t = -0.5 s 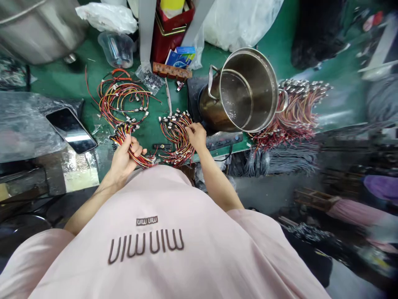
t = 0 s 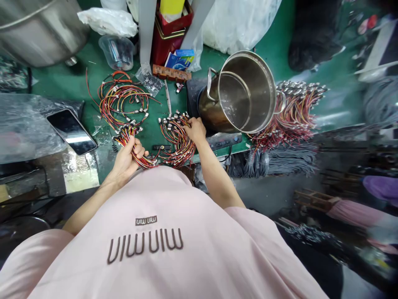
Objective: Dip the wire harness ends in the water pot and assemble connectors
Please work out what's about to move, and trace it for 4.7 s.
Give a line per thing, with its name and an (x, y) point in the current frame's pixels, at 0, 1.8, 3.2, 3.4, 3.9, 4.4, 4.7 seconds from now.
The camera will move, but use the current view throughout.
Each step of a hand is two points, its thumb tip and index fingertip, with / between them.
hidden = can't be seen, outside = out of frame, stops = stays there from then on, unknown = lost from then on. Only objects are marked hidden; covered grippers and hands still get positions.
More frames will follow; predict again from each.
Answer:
bundle of red, yellow and black wire harnesses: (134, 148) (147, 148) (154, 144) (153, 144) (151, 142) (143, 144) (139, 144)
left hand: (134, 133)/(138, 144) (153, 134)/(156, 137) (167, 142)/(157, 149) (167, 142)/(156, 148) (161, 142)/(163, 142) (145, 130)/(148, 135) (139, 129)/(142, 137)
right hand: (185, 127)/(187, 124) (167, 126)/(165, 128) (152, 128)/(153, 128) (150, 126)/(152, 127) (159, 119)/(160, 121) (150, 144)/(153, 151) (151, 152)/(151, 159)

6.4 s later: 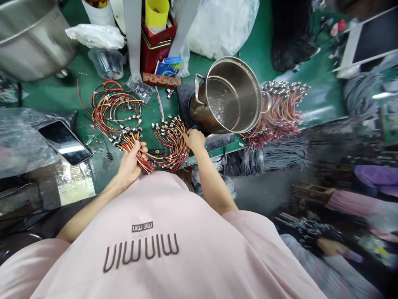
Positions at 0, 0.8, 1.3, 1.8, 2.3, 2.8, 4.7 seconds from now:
bundle of red, yellow and black wire harnesses: (137, 151) (136, 152) (137, 152) (140, 152) (141, 150) (141, 149) (160, 154)
left hand: (140, 138)/(144, 145) (140, 138)/(144, 146) (141, 139)/(145, 146) (145, 139)/(149, 144) (148, 137)/(152, 144) (150, 139)/(152, 145) (175, 149)/(169, 147)
right hand: (183, 133)/(185, 136) (182, 127)/(180, 129) (179, 125)/(179, 126) unknown

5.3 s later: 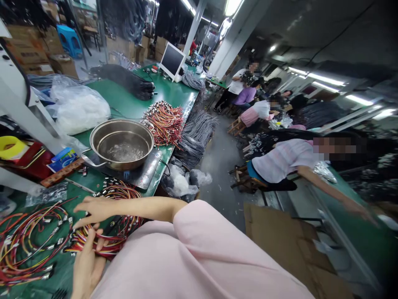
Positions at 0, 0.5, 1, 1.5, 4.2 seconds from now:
bundle of red, yellow and black wire harnesses: (96, 241) (72, 240) (69, 236) (120, 136) (117, 147)
left hand: (93, 226)/(97, 225) (61, 224)/(69, 220) (45, 223)/(53, 221) (91, 231)/(101, 219) (84, 255)/(89, 245)
right hand: (73, 230)/(77, 217) (82, 255)/(75, 238) (89, 242)/(94, 238) (125, 130)/(144, 132) (119, 149)/(116, 145)

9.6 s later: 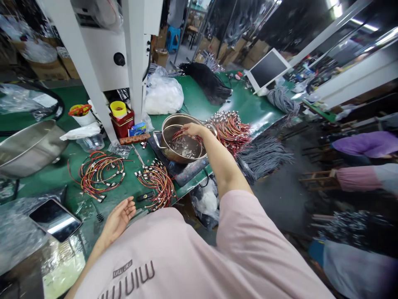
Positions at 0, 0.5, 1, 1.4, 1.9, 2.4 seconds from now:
bundle of red, yellow and black wire harnesses: (182, 134) (184, 134) (189, 126) (193, 124) (201, 120) (202, 121)
right hand: (184, 134)/(181, 131) (185, 136)/(182, 132) (195, 124)/(191, 120) (200, 121)/(197, 117) (209, 115)/(205, 110) (211, 115)/(208, 112)

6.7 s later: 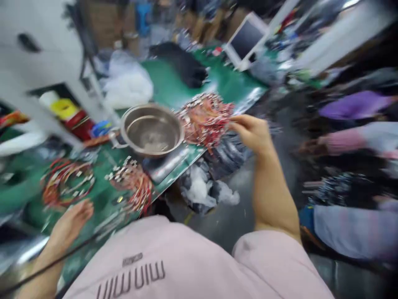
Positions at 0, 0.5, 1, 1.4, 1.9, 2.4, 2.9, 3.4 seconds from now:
thin wire harness with white connectors: hidden hidden hidden hidden (122, 184) (89, 209) (82, 215) (81, 224)
left hand: (79, 210)/(85, 205) (71, 244)/(78, 238) (71, 242)/(79, 236) (72, 231)/(80, 226) (97, 213)/(102, 209) (83, 205)/(92, 205) (74, 209)/(81, 208) (76, 214)/(78, 213)
right hand: (227, 127)/(223, 124) (129, 188)/(128, 189) (124, 183)/(125, 181) (123, 180)/(125, 180) (121, 185)/(123, 185) (89, 211)/(91, 209) (87, 218)/(88, 219) (127, 179)/(129, 179)

